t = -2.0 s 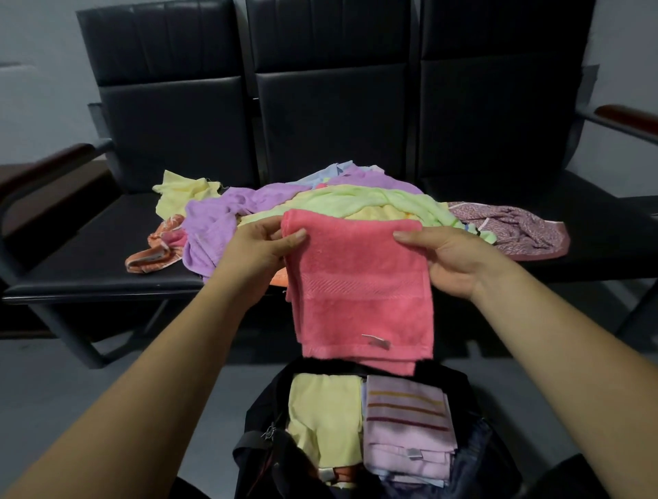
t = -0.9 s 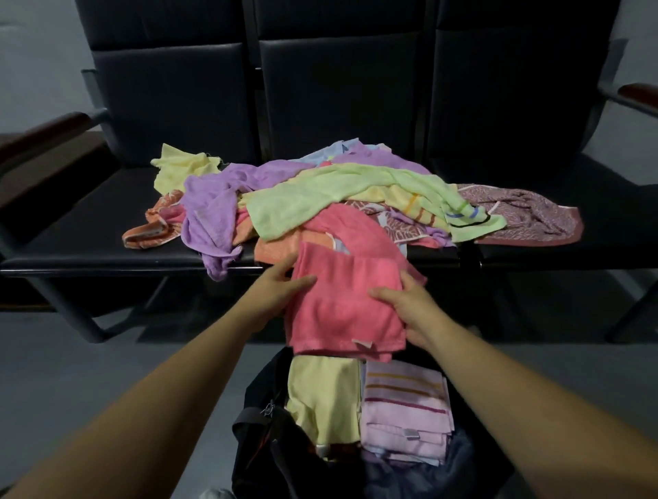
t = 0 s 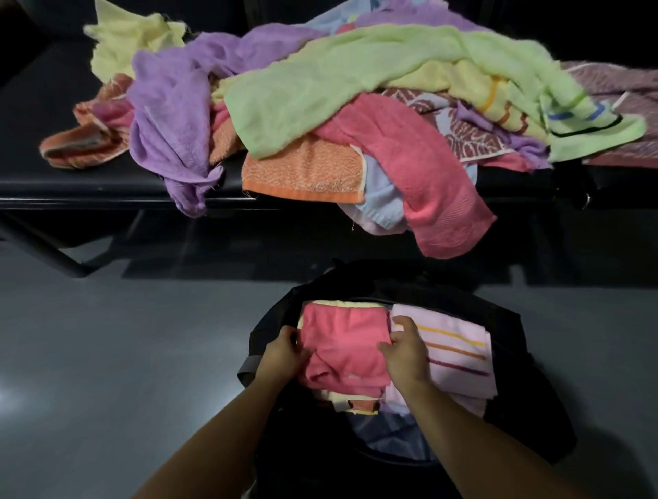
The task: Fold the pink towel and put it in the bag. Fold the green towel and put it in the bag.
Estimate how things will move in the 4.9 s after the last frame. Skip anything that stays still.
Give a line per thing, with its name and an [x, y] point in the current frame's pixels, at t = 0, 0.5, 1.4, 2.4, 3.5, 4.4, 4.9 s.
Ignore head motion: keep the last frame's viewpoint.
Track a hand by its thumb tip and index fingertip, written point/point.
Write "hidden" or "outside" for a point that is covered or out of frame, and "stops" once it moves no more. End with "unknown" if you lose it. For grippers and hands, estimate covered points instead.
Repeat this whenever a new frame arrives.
light green striped towel: [386, 57] [386, 57] [379, 51] outside [584, 287] [576, 32] [472, 197]
left hand: [314, 347]/[298, 336] [315, 310]/[310, 305] [296, 122]/[287, 113] unknown
right hand: [384, 350]/[391, 328] [398, 303]/[399, 310] [385, 80]/[390, 39] unknown

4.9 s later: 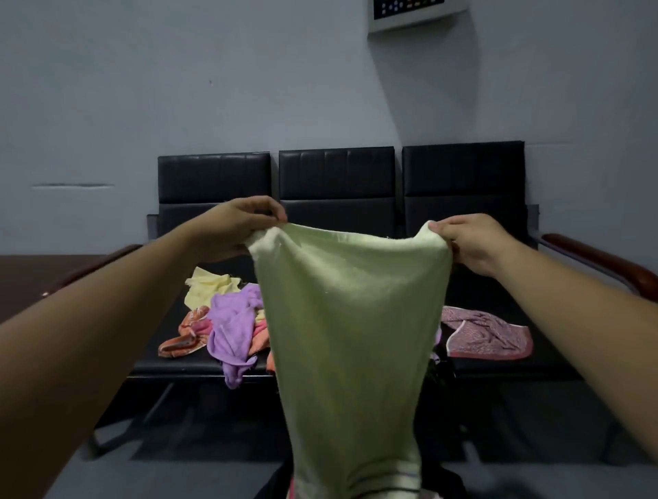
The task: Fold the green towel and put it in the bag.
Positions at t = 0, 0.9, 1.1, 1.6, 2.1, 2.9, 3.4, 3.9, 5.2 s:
light green striped towel: [350, 360] [357, 358] [361, 355] [362, 342] [349, 332] [347, 374] [344, 366] [343, 386] [353, 377]
left hand: [278, 222]/[287, 221] [344, 218]/[338, 230] [327, 260]/[325, 265] [315, 212]/[317, 207] [303, 222]/[302, 218] [321, 285]/[343, 284] [329, 331]/[336, 333] [334, 322]/[341, 324] [316, 317]/[322, 324]
right hand: [427, 227]/[427, 232] [353, 227]/[353, 234] [375, 215]/[374, 225] [401, 213]/[409, 206] [383, 218]/[382, 215] [373, 291]/[350, 307] [354, 309]/[349, 309] [380, 304]/[362, 309] [377, 307]/[366, 312]

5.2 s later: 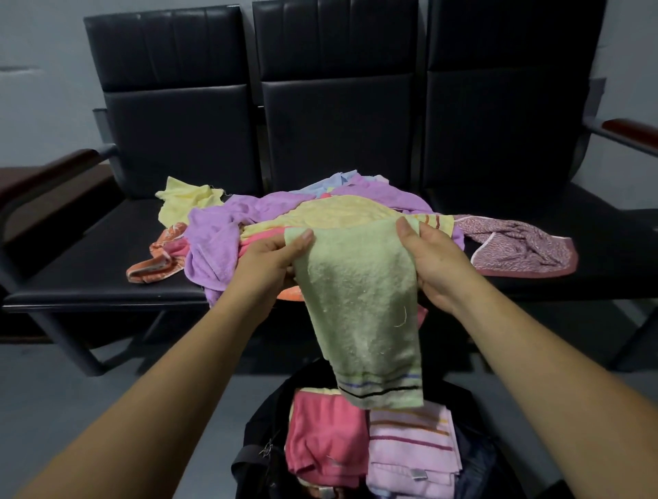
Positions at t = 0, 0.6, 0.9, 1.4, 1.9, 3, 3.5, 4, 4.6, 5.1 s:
light green striped towel: [362, 311] [350, 309] [363, 288] [356, 283] [362, 296] [367, 276] [362, 270] [379, 250] [379, 308] [353, 393]
left hand: [310, 235]/[320, 243] [303, 237]/[313, 239] [311, 226]/[316, 215] [309, 208]/[305, 205] [335, 223]/[322, 201] [308, 227]/[310, 221] [308, 230]/[308, 205] [310, 204]/[315, 193] [340, 275]/[330, 238] [322, 369]/[319, 345]
right hand: [397, 219]/[380, 225] [386, 249]/[378, 244] [398, 215]/[383, 214] [405, 209]/[409, 209] [353, 243]/[370, 191] [398, 229]/[405, 198] [397, 242]/[396, 200] [423, 201]/[425, 192] [409, 279]/[398, 271] [372, 373]/[372, 374]

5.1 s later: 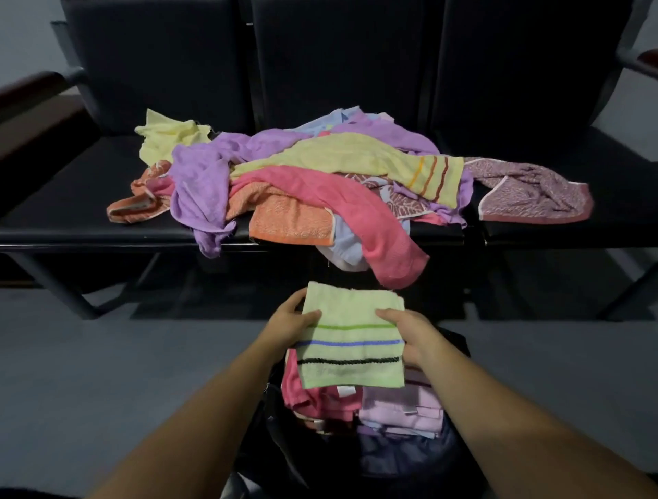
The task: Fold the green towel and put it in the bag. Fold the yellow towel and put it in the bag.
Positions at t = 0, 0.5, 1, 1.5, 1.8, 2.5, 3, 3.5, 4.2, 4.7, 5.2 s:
light green striped towel: [352, 335] [322, 369] [319, 354] stops
yellow towel with red and orange stripes: [355, 157] [355, 157] [355, 157] [355, 157] [348, 150] [449, 55] [462, 205] [458, 188] [414, 249] [483, 281] [423, 288]
left hand: [320, 313]/[317, 289] [293, 346]/[287, 335] [292, 227]/[296, 224] [338, 191]/[325, 161] [344, 200]/[333, 174] outside outside outside [334, 1]/[325, 62] [418, 105]/[411, 124] [397, 141]/[374, 134]
right hand: [371, 317]/[370, 319] [361, 350]/[367, 351] [363, 221]/[360, 229] [378, 176]/[392, 154] [393, 160]/[394, 167] outside outside outside/[486, 22] [569, 1]/[559, 26] [485, 45]/[505, 54] [556, 87]/[557, 93]

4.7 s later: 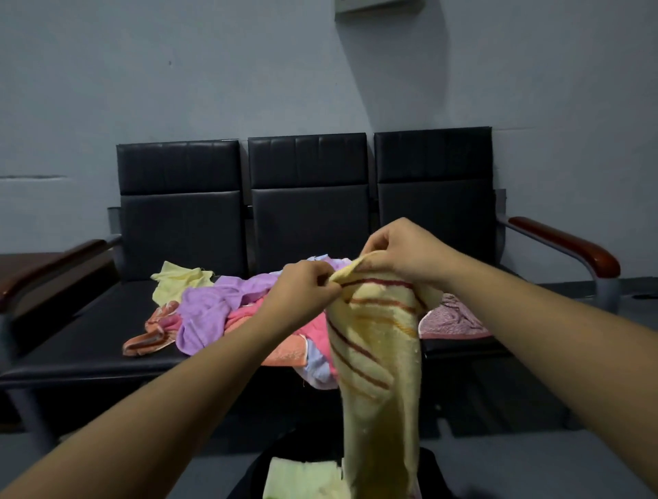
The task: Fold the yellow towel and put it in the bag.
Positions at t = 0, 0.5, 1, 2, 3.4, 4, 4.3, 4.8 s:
yellow towel with red and orange stripes: [378, 376] [356, 387] [340, 360] [346, 356] [356, 350] [350, 361] [362, 358] [339, 314]
left hand: [330, 286]/[329, 294] [328, 298]/[316, 294] [288, 239]/[288, 241] [324, 228]/[323, 232] [324, 288]/[314, 292] [318, 274]/[316, 280] [306, 300]/[301, 296] [304, 193]/[303, 188]
right hand: [350, 267]/[358, 270] [402, 270]/[403, 273] [426, 234]/[421, 235] [354, 223]/[355, 229] [389, 244]/[397, 244] [385, 254]/[391, 254] [380, 249]/[387, 252] [390, 190]/[390, 181]

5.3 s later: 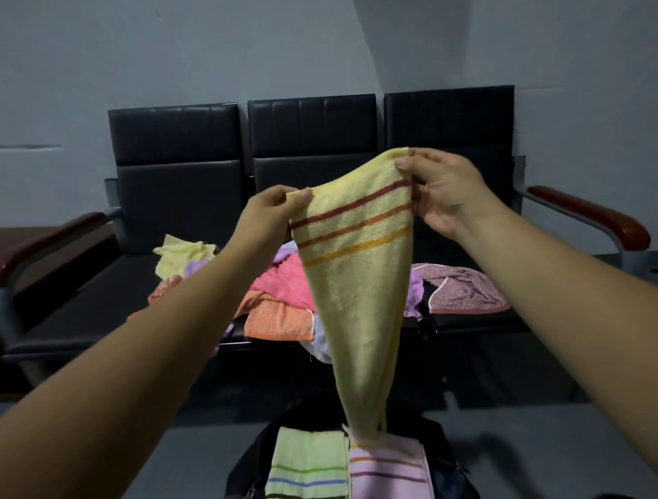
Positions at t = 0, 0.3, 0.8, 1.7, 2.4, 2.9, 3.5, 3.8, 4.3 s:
yellow towel with red and orange stripes: [358, 288] [391, 293] [342, 340] [330, 334] [336, 319] [318, 333] [323, 321] [335, 327] [334, 313]
left hand: [311, 192]/[311, 200] [355, 269]/[359, 259] [323, 218]/[343, 229] [304, 266]/[324, 268] [307, 279]/[317, 280] [292, 294]/[298, 289] [289, 272]/[293, 271] [284, 275]/[291, 268] [295, 273]/[301, 260]
right hand: [394, 165]/[392, 157] [386, 167]/[385, 161] [374, 256]/[356, 263] [362, 260]/[341, 271] [359, 265]/[346, 263] [359, 279]/[359, 277] [366, 270]/[364, 269] [363, 267]/[356, 267] [356, 266]/[359, 250]

